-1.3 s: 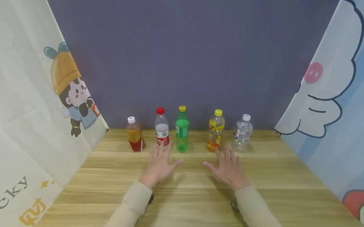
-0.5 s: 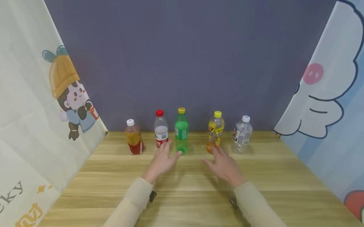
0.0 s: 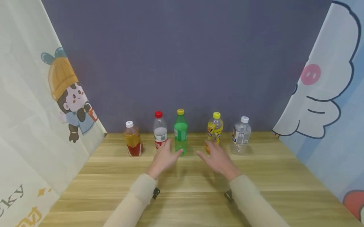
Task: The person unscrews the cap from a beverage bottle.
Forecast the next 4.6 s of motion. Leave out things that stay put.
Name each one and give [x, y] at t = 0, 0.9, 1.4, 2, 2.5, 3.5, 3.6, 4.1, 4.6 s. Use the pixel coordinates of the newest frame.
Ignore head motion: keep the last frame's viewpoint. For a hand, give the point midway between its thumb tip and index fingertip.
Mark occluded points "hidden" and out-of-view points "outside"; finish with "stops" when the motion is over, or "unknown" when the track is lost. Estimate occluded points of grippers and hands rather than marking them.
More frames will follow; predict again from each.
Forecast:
green plastic soda bottle: [181, 134] [181, 134] [181, 134] [180, 133] [180, 133] [183, 132] [184, 132] [187, 133] [190, 135]
yellow bottle cap: [180, 112] [180, 112] [180, 112] [180, 112] [180, 111] [189, 111] [191, 112] [201, 115] [207, 121]
left hand: [178, 144] [182, 143] [180, 140] [182, 139] [183, 141] [184, 140] stops
right hand: [203, 146] [193, 135] [191, 130] [186, 124] [182, 123] [187, 123] [188, 124] [194, 126] [197, 132]

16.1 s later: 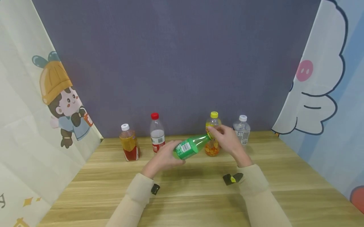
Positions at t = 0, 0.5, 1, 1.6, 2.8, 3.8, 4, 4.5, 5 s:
right hand: [213, 132] [213, 137] [213, 133] [214, 135] [215, 134] [216, 135] [216, 134] [220, 136] [219, 137]

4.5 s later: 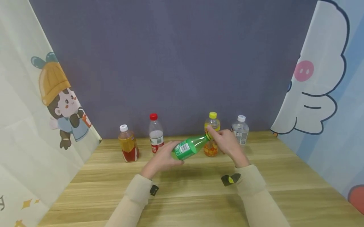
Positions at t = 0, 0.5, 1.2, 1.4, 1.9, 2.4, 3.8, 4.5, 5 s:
green plastic soda bottle: [189, 148] [189, 148] [190, 148] [189, 148] [189, 148] [189, 148] [188, 145] [181, 140] [182, 138]
yellow bottle cap: [209, 136] [209, 137] hidden hidden hidden hidden hidden [216, 150] [215, 163]
left hand: [184, 154] [185, 154] [185, 155] [185, 154] [185, 154] [185, 154] [184, 152] [183, 147] [184, 142]
right hand: [213, 136] [213, 138] [211, 137] [212, 137] [211, 136] [212, 138] [216, 136] [216, 153] [216, 167]

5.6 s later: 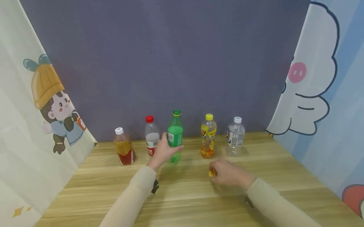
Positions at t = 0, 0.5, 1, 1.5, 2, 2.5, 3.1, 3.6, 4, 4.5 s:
yellow bottle cap: [212, 173] [212, 183] [213, 190] [214, 193] [215, 195] stops
left hand: [178, 141] [181, 138] [181, 135] [183, 137] [184, 139] [184, 141] [181, 151] [173, 160] [162, 160] [153, 152]
right hand: [214, 178] [214, 187] [215, 195] [215, 198] [216, 199] [213, 195] [212, 191] [207, 184] [198, 173] [192, 165]

